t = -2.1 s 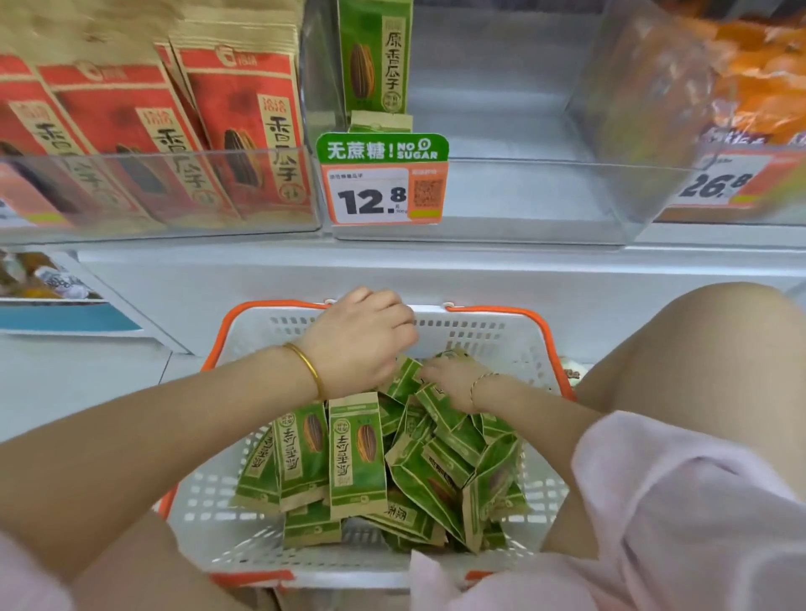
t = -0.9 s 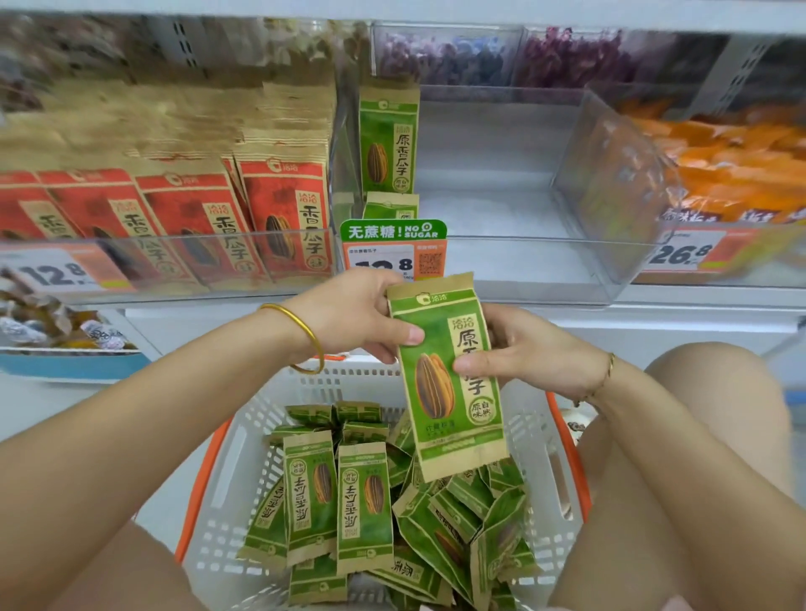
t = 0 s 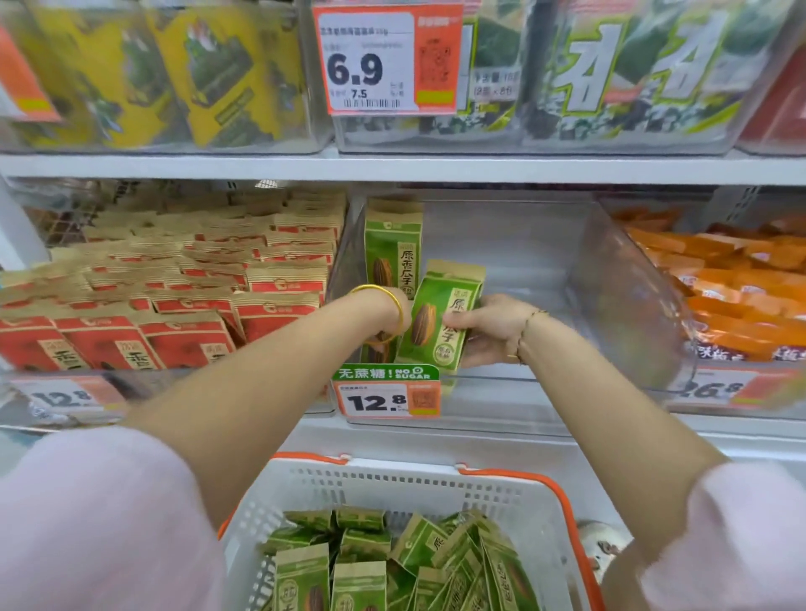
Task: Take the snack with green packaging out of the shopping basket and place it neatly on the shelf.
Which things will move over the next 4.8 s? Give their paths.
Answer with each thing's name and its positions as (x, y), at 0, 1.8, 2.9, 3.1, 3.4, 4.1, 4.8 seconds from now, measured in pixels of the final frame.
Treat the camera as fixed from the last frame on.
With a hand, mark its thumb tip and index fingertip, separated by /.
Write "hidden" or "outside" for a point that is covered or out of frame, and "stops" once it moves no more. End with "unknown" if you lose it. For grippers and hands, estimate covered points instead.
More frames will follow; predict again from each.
green sunflower seed packet: (441, 317) (392, 280) stops
green sunflower seed packet: (359, 590) (359, 590) (359, 590) (359, 590) (359, 590) outside (398, 570)
left hand: (391, 323)/(394, 325) (376, 307)/(366, 279) (385, 298)/(389, 255) (377, 375)/(406, 346) (381, 527)/(401, 518) (353, 538)/(338, 524) (392, 465)/(392, 414)
right hand: (442, 327)/(442, 325) (389, 302)/(421, 290) (399, 294)/(436, 276) (443, 350)/(457, 334) (436, 538)/(428, 531) (375, 573)/(368, 561) (375, 500)/(373, 455)

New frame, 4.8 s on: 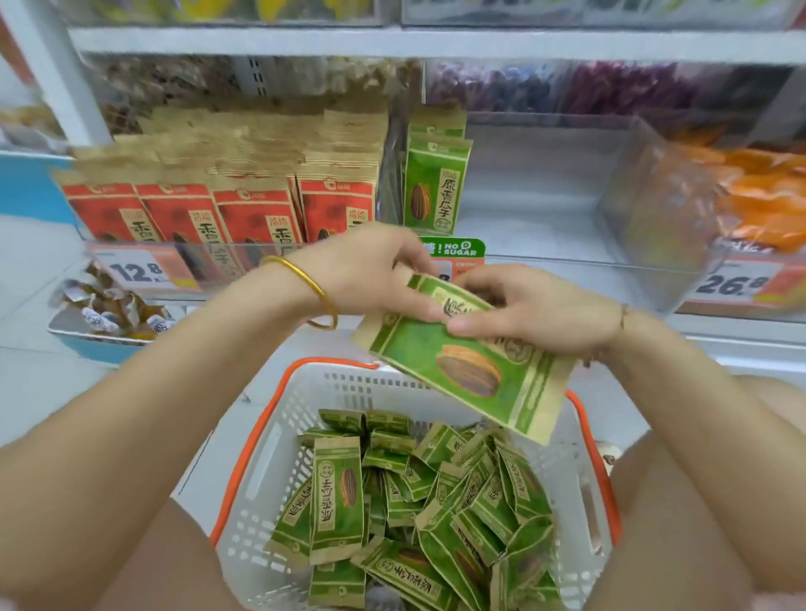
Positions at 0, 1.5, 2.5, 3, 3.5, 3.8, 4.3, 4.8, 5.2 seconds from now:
green sunflower seed packet: (466, 357) (437, 186) (439, 195) (433, 215) stops
green sunflower seed packet: hidden hidden hidden hidden hidden hidden (416, 433) (418, 419) (469, 367)
left hand: (449, 305)/(447, 270) (420, 199)/(402, 187) (417, 223)/(417, 217) (432, 303)/(446, 297) (424, 398)/(435, 394) (415, 397)/(428, 395) (411, 399)/(414, 397) (413, 395)/(420, 403) (418, 334)/(436, 372)
right hand: (436, 328)/(429, 303) (436, 216)/(464, 200) (444, 224)/(453, 217) (501, 196)/(515, 181) (456, 456)/(448, 441) (465, 464)/(449, 464) (463, 398)/(455, 396) (471, 412)/(432, 375) (456, 357)/(463, 323)

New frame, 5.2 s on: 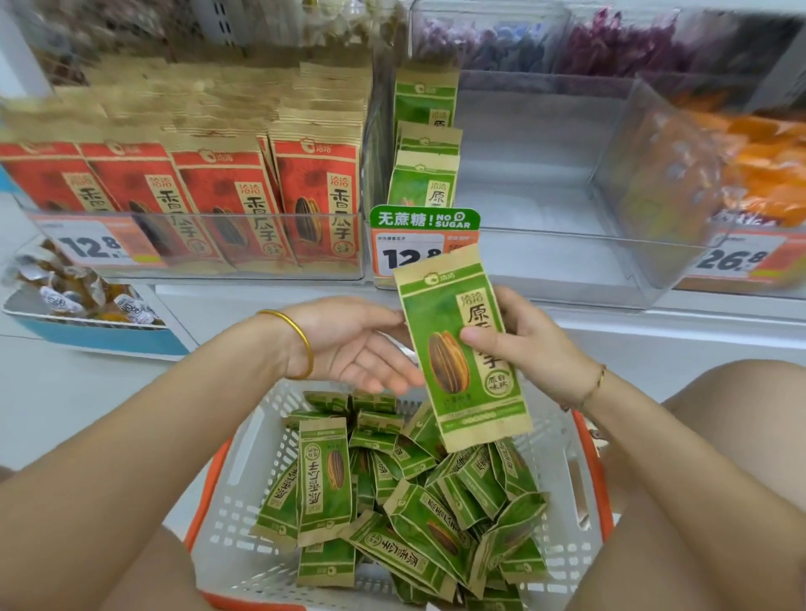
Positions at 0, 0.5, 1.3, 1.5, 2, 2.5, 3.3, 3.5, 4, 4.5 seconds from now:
green sunflower seed packet: (462, 349) (512, 139) (419, 171) (415, 160) (422, 154) (422, 159) (429, 157) (435, 171) stops
left hand: (407, 314)/(426, 354) (412, 102)/(438, 102) (381, 171)/(404, 188) (381, 171)/(408, 182) (380, 172)/(405, 186) (384, 168)/(399, 185) (385, 175)/(419, 179) (414, 248)/(434, 254) (415, 402)/(432, 406) (412, 402)/(427, 408)
right hand: (449, 339)/(455, 302) (527, 117)/(511, 117) (417, 221)/(428, 212) (406, 210)/(441, 178) (422, 217)/(439, 193) (421, 219)/(425, 195) (439, 203)/(467, 183) (499, 175)/(516, 137) (477, 423)/(469, 413) (482, 463)/(479, 462)

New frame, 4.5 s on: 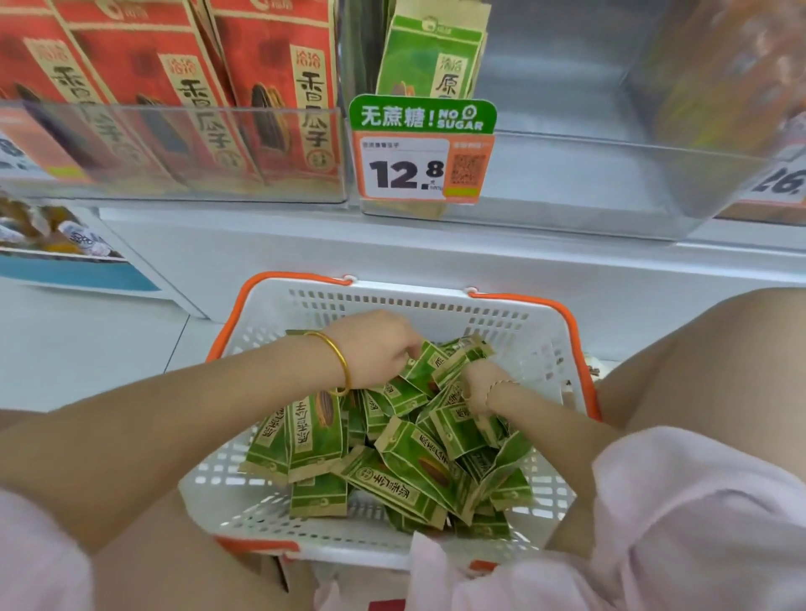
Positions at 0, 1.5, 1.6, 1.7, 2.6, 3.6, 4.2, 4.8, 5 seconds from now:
green sunflower seed packet: (461, 416) (449, 299) (484, 263) (569, 124) (424, 45) (423, 47) (422, 44) (433, 6) (433, 6)
left hand: (405, 345)/(421, 350) (445, 260)/(452, 277) (469, 196)/(479, 238) (475, 60)/(484, 109) (374, 40)/(417, 84) (362, 43)/(394, 72) (362, 62)/(412, 76) (383, 63)/(431, 70) (445, 204)/(459, 228)
right hand: (475, 401)/(473, 401) (497, 293)/(478, 263) (518, 266)/(513, 222) (604, 112)/(590, 112) (404, 124)/(428, 154) (420, 138)/(444, 72) (437, 131)/(435, 94) (491, 86)/(514, 31) (527, 196)/(526, 165)

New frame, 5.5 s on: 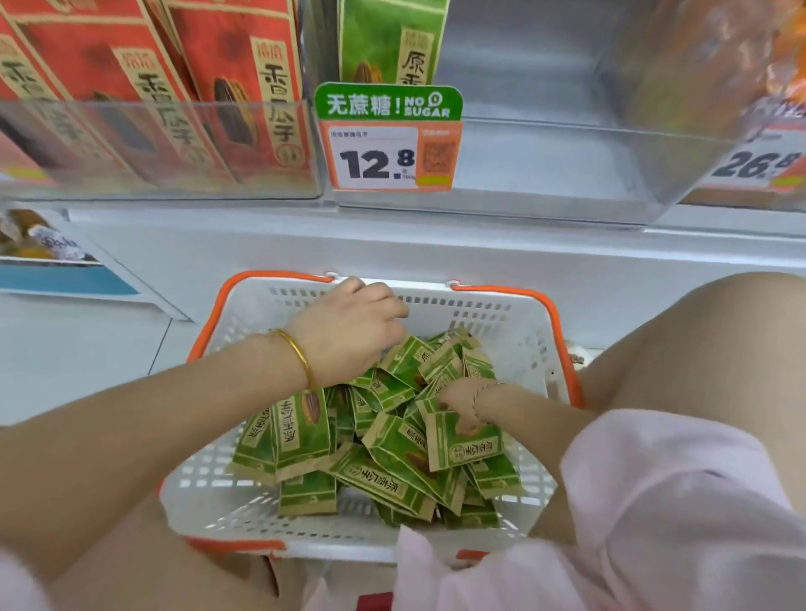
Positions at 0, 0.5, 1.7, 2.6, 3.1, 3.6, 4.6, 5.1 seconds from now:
green sunflower seed packet: (463, 438) (419, 370) outside (380, 52) (379, 43) (385, 31) stops
green sunflower seed packet: hidden hidden (449, 433) (449, 433) (449, 433) (449, 433) (424, 365) (535, 157)
left hand: (378, 344)/(373, 360) (406, 327)/(400, 298) outside (314, 49)/(304, 61) (325, 72)/(340, 34) (394, 326)/(400, 322) (397, 331)/(394, 324) (416, 11)/(432, 40)
right hand: (461, 424)/(443, 406) (425, 328)/(432, 329) outside (399, 79)/(438, 72) (441, 39)/(469, 40) (453, 345)/(451, 340) (442, 305)/(440, 300) (511, 186)/(508, 127)

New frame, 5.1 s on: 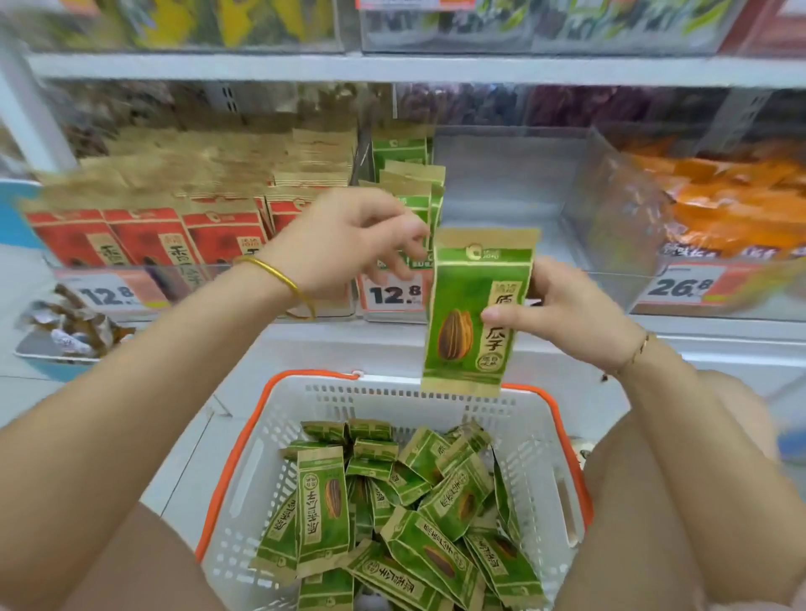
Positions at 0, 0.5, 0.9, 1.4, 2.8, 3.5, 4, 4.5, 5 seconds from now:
green sunflower seed packet: (411, 209) (378, 216) hidden hidden hidden hidden hidden hidden hidden
green sunflower seed packet: (476, 311) (450, 158) (399, 216) (398, 224) (404, 220) (399, 226) stops
green sunflower seed packet: (456, 495) (456, 495) (456, 495) (456, 495) (456, 495) (456, 495) (443, 507) (456, 489) (450, 313)
left hand: (415, 226)/(424, 238) (373, 164)/(385, 162) (402, 210)/(410, 159) (388, 243)/(402, 170) (396, 216)/(398, 153) (410, 366)/(421, 358) (394, 397)/(409, 390) (398, 390)/(412, 380) (381, 215)/(380, 176)
right hand: (482, 314)/(475, 280) (452, 179)/(460, 147) (455, 214)/(450, 219) (409, 185)/(403, 207) (443, 170)/(420, 203) (451, 374)/(443, 372) (464, 492)/(439, 476) (459, 496)/(453, 471) (460, 318)/(467, 286)

